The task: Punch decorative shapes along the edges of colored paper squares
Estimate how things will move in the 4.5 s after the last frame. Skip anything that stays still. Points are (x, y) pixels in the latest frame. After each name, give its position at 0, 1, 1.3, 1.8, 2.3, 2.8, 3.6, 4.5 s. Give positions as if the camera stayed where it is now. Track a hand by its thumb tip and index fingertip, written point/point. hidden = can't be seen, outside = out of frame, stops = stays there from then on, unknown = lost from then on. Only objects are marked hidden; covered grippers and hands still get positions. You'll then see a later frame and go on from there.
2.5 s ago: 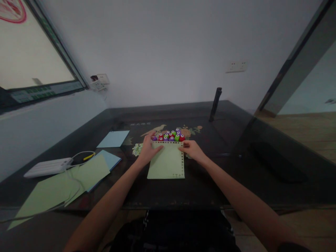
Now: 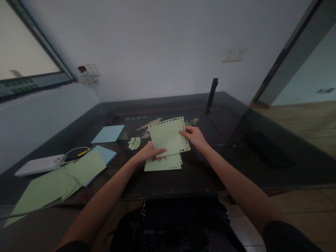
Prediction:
light green paper square with punched edges: (169, 137) (152, 124) (150, 124) (149, 123) (150, 124) (151, 124) (153, 124) (165, 125)
small purple craft punch: (174, 124) (174, 124) (174, 124) (174, 124) (175, 124) (175, 124) (179, 122) (187, 137)
left hand: (166, 150)/(165, 149) (155, 136)/(156, 137) (155, 136)/(155, 138) (154, 136)/(156, 139) (155, 136)/(156, 139) (156, 137)/(156, 139) (158, 138)/(159, 138) (174, 141)/(173, 139)
right hand: (179, 132)/(178, 131) (183, 129)/(183, 134) (181, 131)/(181, 134) (179, 121)/(178, 122) (174, 123)/(175, 124) (174, 124)/(175, 123) (180, 120)/(179, 119) (189, 138)/(188, 135)

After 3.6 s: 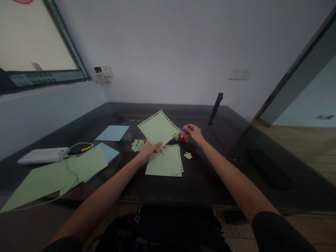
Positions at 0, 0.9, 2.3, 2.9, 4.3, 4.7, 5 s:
light green paper square with punched edges: (159, 129) (171, 131) (174, 133) (173, 132) (173, 132) (176, 133) (177, 134)
small purple craft punch: (184, 130) (193, 146) stops
left hand: (163, 144)/(163, 143) (178, 148)/(177, 146) (180, 151)/(179, 148) (179, 150)/(178, 147) (179, 150)/(179, 151) (180, 151)/(180, 150) (181, 153)/(181, 153)
right hand: (185, 128)/(183, 128) (193, 147)/(192, 144) (194, 147)/(194, 144) (193, 147)/(193, 144) (193, 147)/(194, 144) (193, 148)/(194, 145) (191, 150)/(193, 146)

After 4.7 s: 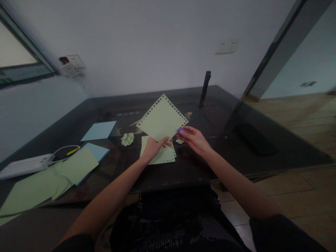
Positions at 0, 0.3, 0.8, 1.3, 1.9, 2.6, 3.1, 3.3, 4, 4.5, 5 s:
left hand: (169, 138)/(170, 136) (170, 139)/(172, 140) (170, 139)/(172, 140) (171, 140)/(171, 143) stops

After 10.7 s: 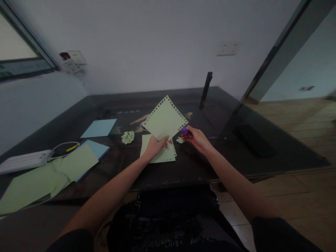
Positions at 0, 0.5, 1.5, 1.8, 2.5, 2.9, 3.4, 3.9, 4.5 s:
light green paper square with punched edges: (165, 120) (166, 120) (165, 120) (164, 120) (164, 120) (170, 118) (167, 118) (163, 116) (161, 112)
small purple craft punch: (185, 131) (190, 127) (186, 133) (186, 131) (186, 131) (186, 131) (187, 130) (187, 128) (204, 110)
left hand: (169, 137)/(170, 142) (169, 137)/(170, 143) (168, 137)/(170, 143) (169, 137)/(170, 143) (172, 132)/(177, 131) (175, 132)/(178, 127) (173, 130)/(176, 129) (171, 132)/(171, 135) (165, 128)/(164, 131)
right hand: (187, 125)/(184, 132) (193, 123)/(187, 126) (184, 130)/(185, 133) (186, 127)/(186, 132) (187, 126)/(187, 132) (187, 126)/(188, 133) (187, 125)/(187, 131) (187, 125)/(186, 128) (200, 113)/(201, 108)

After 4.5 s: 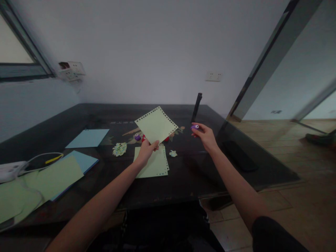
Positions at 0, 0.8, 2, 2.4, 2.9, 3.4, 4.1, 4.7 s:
light green paper square with punched edges: (156, 126) (162, 131) (199, 145) (200, 157) stops
small purple craft punch: (195, 127) (191, 135) hidden (191, 135) stops
left hand: (159, 142)/(158, 145) (162, 145)/(161, 147) (186, 148)/(188, 144) (189, 159)/(190, 154) (190, 159)/(191, 156) (189, 158)/(190, 155) (182, 149)/(183, 145) (145, 152)/(144, 144)
right hand: (192, 130)/(192, 125) (190, 135)/(191, 132) (209, 144)/(210, 138) (211, 154)/(210, 148) (211, 154)/(209, 152) (210, 154)/(208, 152) (211, 149)/(209, 147) (161, 150)/(162, 145)

